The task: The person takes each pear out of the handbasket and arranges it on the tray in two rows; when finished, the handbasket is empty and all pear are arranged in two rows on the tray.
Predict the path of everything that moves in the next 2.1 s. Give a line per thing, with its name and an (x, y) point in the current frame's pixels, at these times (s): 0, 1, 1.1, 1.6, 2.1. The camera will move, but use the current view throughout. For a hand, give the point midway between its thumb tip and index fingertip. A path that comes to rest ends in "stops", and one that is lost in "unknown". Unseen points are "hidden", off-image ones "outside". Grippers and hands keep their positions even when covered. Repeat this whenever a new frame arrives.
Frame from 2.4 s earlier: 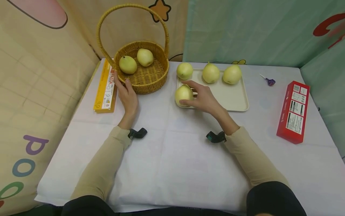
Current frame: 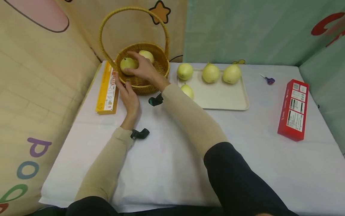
pale yellow-green pear: (128, 65) (129, 69) (128, 69) (129, 73) (133, 68)
right hand: (123, 60) (126, 68) (126, 68) (127, 71) (130, 67)

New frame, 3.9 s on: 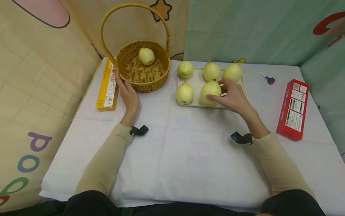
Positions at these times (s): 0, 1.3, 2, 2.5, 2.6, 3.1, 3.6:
right hand: (212, 91) (212, 88) (202, 73) (173, 64) (168, 63) (153, 59) (143, 53)

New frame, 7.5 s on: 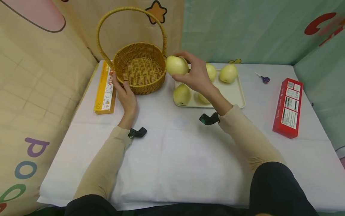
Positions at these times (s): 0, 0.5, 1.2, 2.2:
pale yellow-green pear: (177, 66) (203, 74) (232, 89) (238, 96)
right hand: (173, 64) (200, 73) (231, 87) (238, 95)

